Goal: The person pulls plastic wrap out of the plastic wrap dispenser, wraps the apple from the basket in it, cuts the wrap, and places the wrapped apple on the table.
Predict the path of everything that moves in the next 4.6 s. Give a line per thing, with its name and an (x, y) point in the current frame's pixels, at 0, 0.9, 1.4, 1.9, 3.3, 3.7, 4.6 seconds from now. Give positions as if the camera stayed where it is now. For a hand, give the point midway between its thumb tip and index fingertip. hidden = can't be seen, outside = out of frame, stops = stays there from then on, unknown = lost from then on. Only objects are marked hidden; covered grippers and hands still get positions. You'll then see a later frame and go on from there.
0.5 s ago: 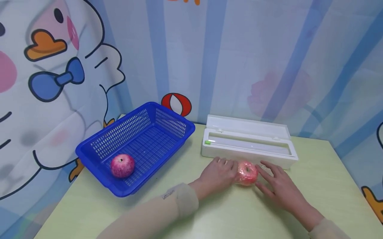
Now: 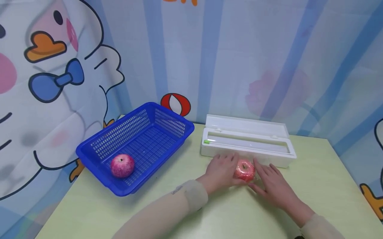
red apple in plastic wrap: (244, 171) (236, 170) (233, 169) (232, 166) (233, 157) stops
left hand: (238, 166) (232, 165) (230, 166) (228, 163) (230, 153) (232, 154) (228, 156)
right hand: (246, 168) (240, 166) (238, 166) (236, 165) (245, 152) (242, 153) (241, 154)

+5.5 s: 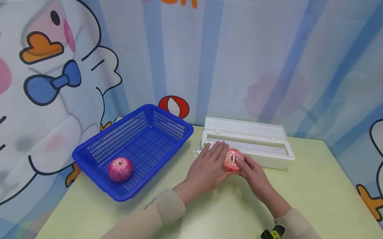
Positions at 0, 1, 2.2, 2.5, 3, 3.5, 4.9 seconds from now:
red apple in plastic wrap: (232, 161) (233, 157) (232, 158) (232, 159) (231, 159) (231, 157) (225, 166)
left hand: (226, 157) (219, 151) (219, 147) (220, 149) (221, 149) (219, 146) (215, 154)
right hand: (232, 153) (235, 149) (233, 150) (233, 151) (234, 150) (228, 153) (222, 161)

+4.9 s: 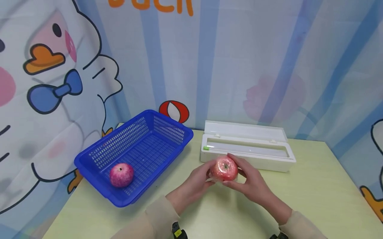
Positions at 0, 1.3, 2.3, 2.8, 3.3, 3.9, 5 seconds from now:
red apple in plastic wrap: (225, 169) (185, 177) (183, 181) (189, 176) stops
left hand: (215, 158) (182, 167) (181, 170) (202, 162) (212, 151) (221, 145) (220, 149)
right hand: (222, 164) (187, 169) (186, 171) (207, 169) (231, 164) (253, 154) (264, 153)

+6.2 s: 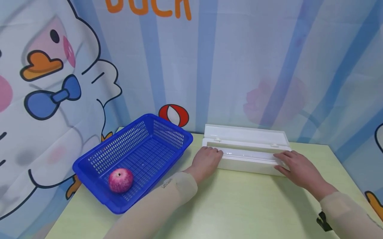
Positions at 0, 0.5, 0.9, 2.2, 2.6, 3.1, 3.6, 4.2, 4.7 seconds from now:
clear plastic wrap sheet: hidden hidden (249, 155) (251, 149) (252, 144) (253, 137) (254, 128) (257, 122) (263, 139)
left hand: (215, 154) (216, 154) (217, 153) (220, 140) (219, 133) (220, 120) (222, 104) (225, 94) (228, 123)
right hand: (267, 159) (268, 162) (269, 162) (271, 150) (274, 141) (281, 126) (289, 112) (299, 101) (310, 131)

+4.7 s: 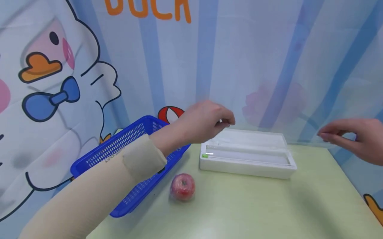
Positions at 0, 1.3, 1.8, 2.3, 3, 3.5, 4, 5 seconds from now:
clear plastic wrap sheet: (262, 142) (254, 195) (251, 199) (250, 201) (247, 199) stops
left hand: (227, 126) (209, 223) (211, 230) (210, 221) (208, 211) (208, 200) (200, 178) (155, 157)
right hand: (310, 135) (289, 231) (284, 236) (288, 218) (291, 209) (286, 201) (272, 198) (257, 205)

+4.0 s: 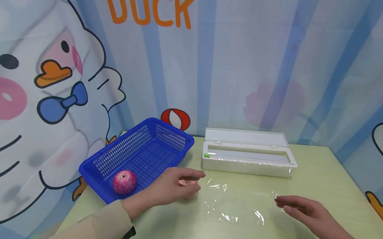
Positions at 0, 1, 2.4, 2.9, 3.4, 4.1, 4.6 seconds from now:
pink-red apple: (124, 183) (124, 183) (127, 181) (127, 182) (128, 181) (139, 154) (176, 148)
left hand: (201, 175) (159, 157) (136, 173) (136, 176) (135, 175) (147, 153) (181, 147)
right hand: (273, 195) (258, 202) (260, 204) (263, 203) unknown

